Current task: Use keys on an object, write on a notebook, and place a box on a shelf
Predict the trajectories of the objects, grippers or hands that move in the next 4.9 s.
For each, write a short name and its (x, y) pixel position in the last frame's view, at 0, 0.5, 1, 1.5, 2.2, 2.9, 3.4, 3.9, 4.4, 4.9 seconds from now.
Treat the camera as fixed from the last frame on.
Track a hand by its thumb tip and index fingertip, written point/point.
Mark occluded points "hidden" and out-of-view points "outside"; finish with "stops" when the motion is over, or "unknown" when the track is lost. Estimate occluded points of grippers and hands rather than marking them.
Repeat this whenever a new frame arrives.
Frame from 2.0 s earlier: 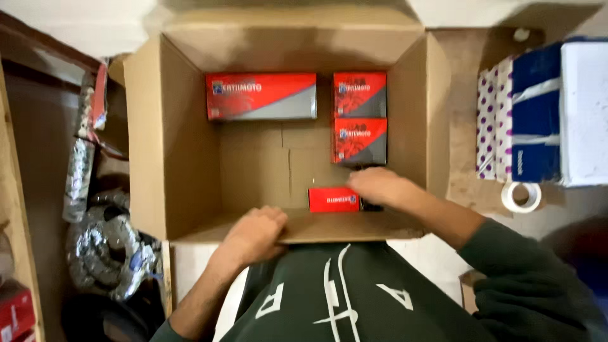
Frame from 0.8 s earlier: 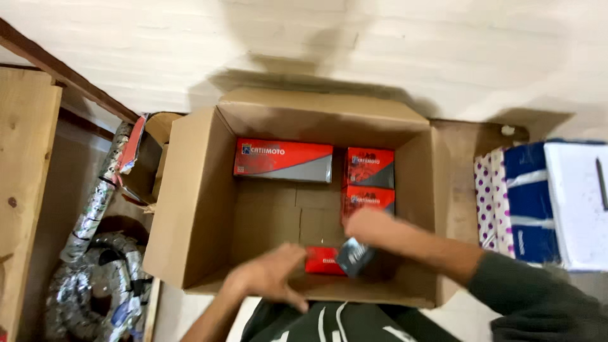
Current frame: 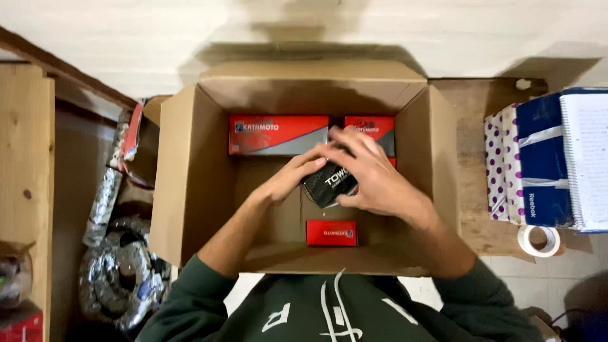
small black carton: (329, 183) (326, 152) (334, 156) (333, 166) (422, 212) (558, 213) (506, 207) (480, 220) hidden hidden
clear plastic bag: hidden hidden hidden (328, 168) (439, 226) (597, 225) outside outside outside outside
white ignition switch with blue cap: hidden hidden hidden (326, 166) (432, 219) (567, 217) outside outside outside outside
left hand: (325, 159)/(337, 159) (329, 170)/(317, 122) (320, 164)/(316, 128) (302, 141)/(319, 145) (437, 222)/(421, 187) (558, 209)/(525, 188) (510, 206)/(472, 192) (500, 223)/(443, 211) outside/(596, 204) (606, 251)/(548, 205)
right hand: (341, 198)/(320, 149) (320, 170)/(338, 133) (352, 150)/(361, 115) (361, 139)/(350, 146) (443, 234)/(440, 208) (583, 224)/(586, 207) outside outside outside outside

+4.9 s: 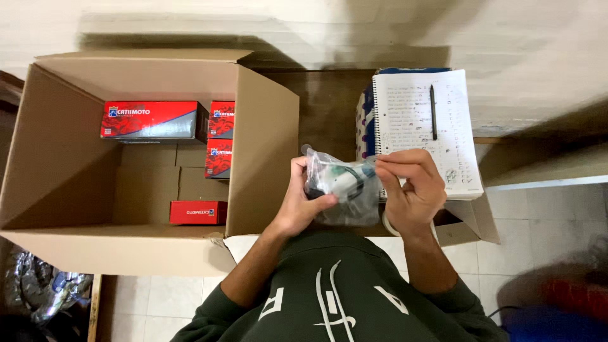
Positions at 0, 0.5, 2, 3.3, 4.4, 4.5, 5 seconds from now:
clear plastic bag: (344, 188) (323, 158) (329, 176) (328, 156) stops
white ignition switch with blue cap: (340, 181) (314, 160) (325, 184) (352, 187) (291, 199) stops
pair of black-headed keys: hidden hidden (333, 200) (361, 210) (353, 182) (352, 178) (365, 163)
left hand: (338, 200)/(316, 165) (292, 166)/(293, 156) (312, 187)/(326, 191) (346, 198)/(353, 181) (297, 200)/(300, 188) (292, 199)/(294, 187) (292, 198)/(292, 194)
right hand: (375, 166)/(378, 163) (374, 164)/(375, 150) (333, 212)/(322, 180) (373, 180)/(371, 180) (351, 190)/(355, 166) (355, 182)/(348, 171) (377, 168)/(375, 169)

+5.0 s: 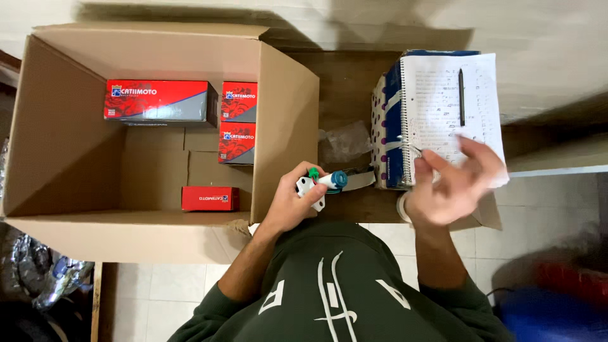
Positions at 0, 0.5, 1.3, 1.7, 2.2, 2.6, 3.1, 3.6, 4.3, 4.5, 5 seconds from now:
white ignition switch with blue cap: (320, 186) (316, 184) (333, 201) (345, 196) (347, 187) (354, 180) (363, 177) (373, 183) (374, 171) (377, 168) (371, 176)
pair of black-headed keys: (413, 149) (372, 198) (378, 199) (380, 189) (390, 179) (396, 170) (410, 161) (421, 167) (415, 142) (412, 143) (400, 134)
left hand: (326, 185)/(323, 180) (322, 183)/(321, 180) (337, 187)/(341, 204) (354, 186)/(353, 192) (349, 204)/(353, 175) (360, 200)/(357, 169) (361, 193)/(352, 170) (384, 204)/(371, 175) (381, 189)/(365, 166) (359, 189)/(360, 166) (369, 201)/(376, 178)
right hand: (427, 155)/(424, 156) (390, 166)/(385, 160) (401, 193)/(383, 191) (389, 188)/(376, 185) (381, 183)/(384, 176) (387, 167)/(389, 170) (406, 153)/(401, 166) (425, 178)/(412, 168) (415, 138)/(420, 159) (410, 131)/(414, 154) (403, 134)/(401, 150)

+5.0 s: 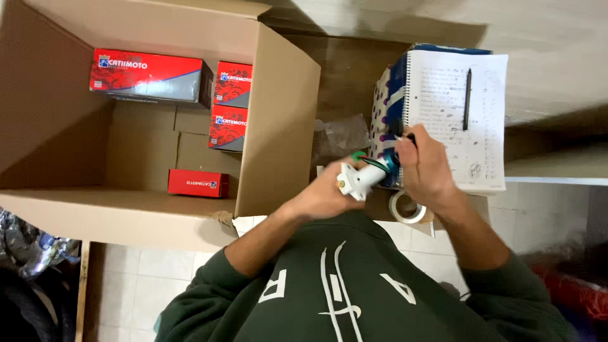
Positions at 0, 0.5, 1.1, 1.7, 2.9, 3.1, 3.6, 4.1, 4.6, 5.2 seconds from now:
white ignition switch with blue cap: (366, 177) (366, 178) (366, 169) (367, 180) (349, 174) (357, 174) (360, 181) (329, 177) (327, 174) (337, 178)
pair of black-headed keys: (401, 135) (410, 151) (409, 154) (419, 161) (383, 156) (400, 155) (410, 165) (484, 134) (450, 146) (457, 137)
left hand: (362, 202)/(371, 179) (371, 215)/(367, 200) (368, 187)/(363, 164) (370, 205)/(371, 184) (355, 202)/(353, 181) (363, 199)/(362, 179) (365, 213)/(365, 187) (340, 210)/(334, 182) (338, 199)/(339, 174) (350, 202)/(345, 181)
right hand: (404, 136)/(401, 152) (405, 174)/(390, 139) (403, 147)/(400, 153) (396, 154)/(414, 160) (389, 142)/(394, 161) (396, 151)/(399, 158) (392, 166)/(404, 164) (485, 126)/(502, 114) (440, 151)/(445, 138) (470, 140)/(457, 125)

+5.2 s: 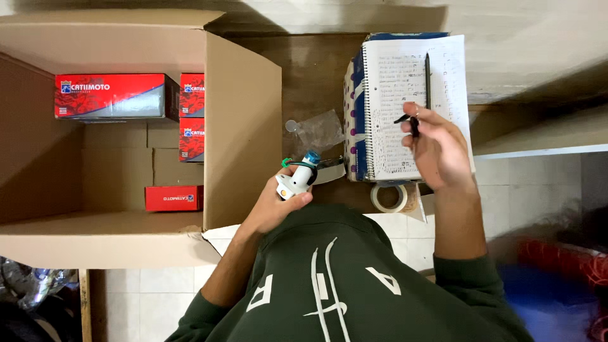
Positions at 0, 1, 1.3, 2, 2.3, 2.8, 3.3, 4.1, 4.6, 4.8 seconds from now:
white ignition switch with blue cap: (298, 177) (300, 183) (299, 198) (296, 206) (311, 203) (314, 193) (322, 187) (336, 184) (340, 175) (335, 172)
pair of black-headed keys: (409, 123) (384, 141) (365, 168) (359, 183) (358, 185) (352, 172) (368, 168) (373, 159) (370, 139) (370, 137)
left hand: (312, 200)/(308, 179) (314, 206)/(310, 183) (306, 225)/(315, 200) (290, 232)/(312, 214) (311, 225)/(319, 209) (324, 215)/(323, 193) (332, 216)/(318, 180) (345, 212)/(341, 183) (353, 207)/(335, 168) (350, 199)/(324, 162)
right hand: (421, 124)/(409, 110) (388, 145)/(396, 122) (366, 166)/(369, 156) (358, 179)/(355, 176) (353, 184)/(349, 184) (357, 168)/(348, 164) (359, 162)/(357, 160) (366, 152)/(367, 160) (366, 143)/(369, 138) (366, 133)/(382, 131)

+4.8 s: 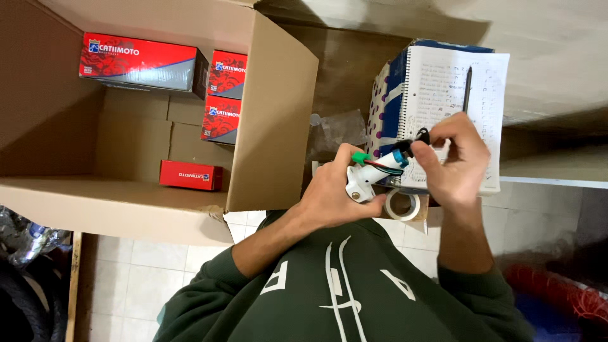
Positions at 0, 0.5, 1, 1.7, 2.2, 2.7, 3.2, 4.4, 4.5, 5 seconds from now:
white ignition switch with blue cap: (374, 173) (382, 177) (378, 168) (368, 194) (312, 167) (334, 176) (358, 197) (368, 153) (372, 154) (376, 158)
pair of black-headed keys: (414, 143) (420, 148) (419, 149) (424, 187) (490, 140) (441, 129) stops
left hand: (387, 201)/(364, 161) (392, 214)/(381, 173) (381, 196)/(372, 157) (368, 221)/(374, 203) (318, 192)/(322, 168) (342, 207)/(336, 170) (362, 223)/(368, 208) (380, 166)/(370, 130) (376, 163)/(367, 139) (375, 158)/(372, 150)
right hand: (413, 138)/(428, 138) (426, 146)/(429, 169) (426, 134)/(432, 164) (420, 197)/(412, 184) (493, 134)/(515, 116) (374, 180)/(390, 133) (347, 236)/(339, 189) (392, 178)/(416, 131) (394, 163)/(415, 139) (405, 153)/(417, 153)

